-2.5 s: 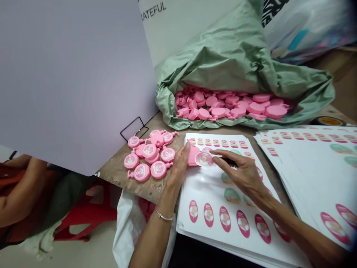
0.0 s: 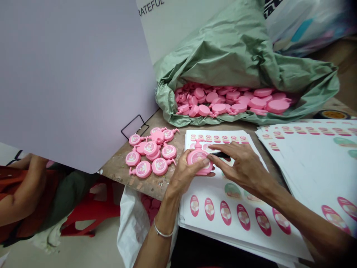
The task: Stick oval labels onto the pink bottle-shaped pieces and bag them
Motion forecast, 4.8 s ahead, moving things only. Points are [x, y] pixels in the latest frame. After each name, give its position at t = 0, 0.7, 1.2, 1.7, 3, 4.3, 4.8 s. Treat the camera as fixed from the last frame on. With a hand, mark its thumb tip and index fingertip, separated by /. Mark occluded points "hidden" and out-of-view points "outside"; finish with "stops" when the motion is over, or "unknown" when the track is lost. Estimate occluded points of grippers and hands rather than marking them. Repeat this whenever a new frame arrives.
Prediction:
pink bottle-shaped piece: [199, 161] [200, 163] [202, 163] [203, 163] [204, 166] stops
black tweezers: [221, 156] [221, 154] [222, 159] [217, 162] [221, 166] stops
oval pink label: [200, 159] [200, 163] [202, 163] [203, 163] [204, 167] [203, 166] [204, 169]
left hand: [210, 158]/[205, 152] [186, 147]/[205, 151] [189, 146]/[206, 149] [193, 146]/[201, 146] [191, 147]/[209, 149] [204, 159]/[208, 157] [204, 165]/[209, 158]
right hand: [212, 154]/[211, 147] [217, 154]/[215, 153] [214, 161]/[215, 158] [215, 162]/[209, 160] [212, 167]/[213, 166] [216, 168]/[211, 167] [217, 168]/[209, 167]

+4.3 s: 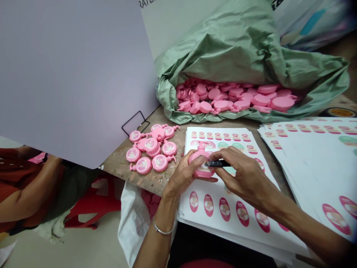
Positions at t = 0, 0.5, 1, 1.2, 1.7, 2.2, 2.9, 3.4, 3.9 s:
pink bottle-shaped piece: [202, 163] [203, 165] [201, 165] [200, 164] [207, 167] [205, 168] [169, 147] [160, 163] [160, 163]
pink bottle-shaped piece: hidden hidden hidden hidden [224, 103] [224, 103] [225, 99] [223, 150] [203, 157]
black tweezers: [218, 163] [219, 163] [215, 162] [212, 164] [249, 152] [251, 151] [242, 148] [236, 147] [224, 151]
oval pink label: [203, 163] [204, 166] [201, 165] [200, 163] [207, 167] [205, 167] [169, 147] [160, 162] [160, 162]
left hand: [204, 155]/[208, 154] [204, 161]/[209, 155] [212, 170]/[210, 158] [212, 167]/[208, 157] [221, 173]/[217, 162] [220, 175]/[213, 165] [172, 138]/[170, 134] [217, 149]/[213, 144] [205, 149]/[205, 151]
right hand: [216, 165]/[211, 164] [217, 165]/[209, 164] [213, 164]/[206, 163] [214, 163]/[206, 160] [222, 161]/[235, 133] [235, 149]/[237, 144] [216, 106]/[219, 104] [237, 144]/[227, 144] [222, 150]/[222, 151]

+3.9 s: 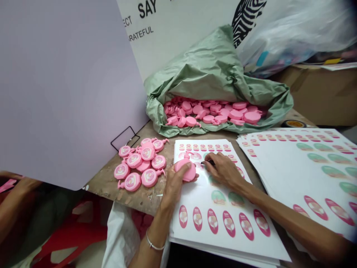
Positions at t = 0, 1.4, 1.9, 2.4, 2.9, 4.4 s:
pink bottle-shaped piece: [186, 170] [189, 170] [190, 172] [190, 171] [190, 171] [137, 158]
black tweezers: [208, 162] [218, 161] [213, 167] [212, 166] [210, 166] [204, 122]
oval pink label: hidden [197, 162] [191, 171] [191, 170] [190, 170] hidden
left hand: [190, 162]/[190, 163] [178, 159]/[190, 161] [177, 161]/[191, 159] [176, 160]/[191, 160] [175, 159]/[190, 160] [144, 147]/[140, 143]
right hand: [206, 161]/[206, 162] [203, 158]/[204, 158] [199, 167]/[196, 166] [198, 166]/[196, 165] [198, 166]/[195, 166] [201, 123]/[202, 123]

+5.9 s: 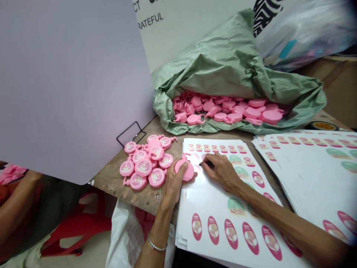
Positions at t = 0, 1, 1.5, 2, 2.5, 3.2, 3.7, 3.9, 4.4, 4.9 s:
pink bottle-shaped piece: [185, 170] [185, 171] [183, 173] [199, 182] [198, 181] [196, 181] [196, 181] [195, 178] [175, 172] [132, 146]
black tweezers: [207, 164] [202, 158] [210, 164] [223, 174] [220, 175] [217, 174] [217, 174] [214, 173] [205, 151] [202, 120]
oval pink label: hidden [192, 158] [209, 158] [201, 179] [199, 180] [197, 179] [197, 179] [195, 176] [176, 171] [133, 145]
left hand: [186, 163]/[185, 160] [187, 164]/[187, 161] [187, 164]/[183, 160] [184, 168]/[194, 163] [181, 168]/[196, 163] [180, 167]/[195, 163] [194, 169]/[197, 165] [196, 170]/[192, 164] [170, 166]/[171, 162] [128, 144]/[128, 144]
right hand: [203, 163]/[205, 165] [196, 162]/[202, 163] [210, 149]/[215, 155] [211, 177]/[206, 171] [209, 178]/[206, 173] [208, 177]/[205, 171] [208, 176]/[205, 171] [207, 174]/[211, 159] [196, 156]/[199, 142] [198, 117]/[203, 124]

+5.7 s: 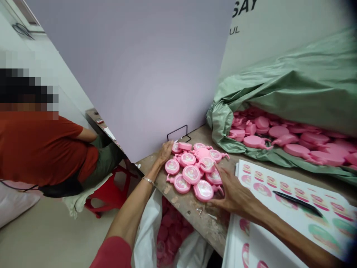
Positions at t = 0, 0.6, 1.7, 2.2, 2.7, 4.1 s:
pink bottle-shaped piece: [204, 191] [195, 211] hidden hidden hidden hidden
pink bottle-shaped piece: [191, 174] [180, 195] hidden hidden hidden hidden
pink bottle-shaped piece: [182, 147] [171, 164] hidden hidden hidden hidden
oval pink label: [204, 189] [195, 210] hidden hidden hidden hidden
oval pink label: [191, 173] [180, 194] hidden hidden hidden hidden
bunch of labelled pink pieces: [190, 170] [179, 189] [169, 236] stops
white sack: [168, 237] [168, 237] [170, 255] [168, 258] [166, 236] [166, 236]
left hand: [173, 141]/[177, 145] [167, 152]/[177, 158] [150, 218]/[139, 203] [140, 212]/[135, 199] [177, 157]/[178, 156] [175, 202]/[179, 203]

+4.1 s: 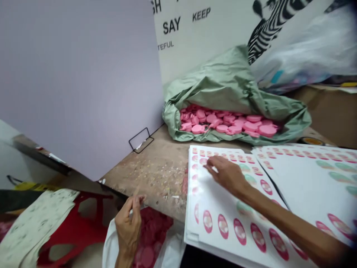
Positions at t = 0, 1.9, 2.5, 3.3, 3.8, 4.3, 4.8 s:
pink bottle-shaped piece: hidden [208, 146] [207, 149] [243, 225] [183, 182] [198, 183] [191, 181]
black tweezers: [222, 166] [222, 166] [234, 177] [262, 226] [283, 189] [255, 174] [274, 174]
bunch of plain pink pieces: [222, 125] [220, 132] [218, 138] stops
stack of sticker sheets: [234, 205] [234, 205] [234, 205] [234, 205] [230, 199] [232, 199] [239, 197]
fanned pile of sticker sheets: [312, 194] [312, 194] [312, 194] [312, 194] [312, 194] [312, 194] [328, 202]
left hand: [139, 199]/[144, 199] [207, 117]/[207, 123] [215, 155]/[208, 143] [253, 227]/[237, 201] [189, 176]/[186, 172] [205, 175]/[201, 173] [197, 173]/[192, 167]

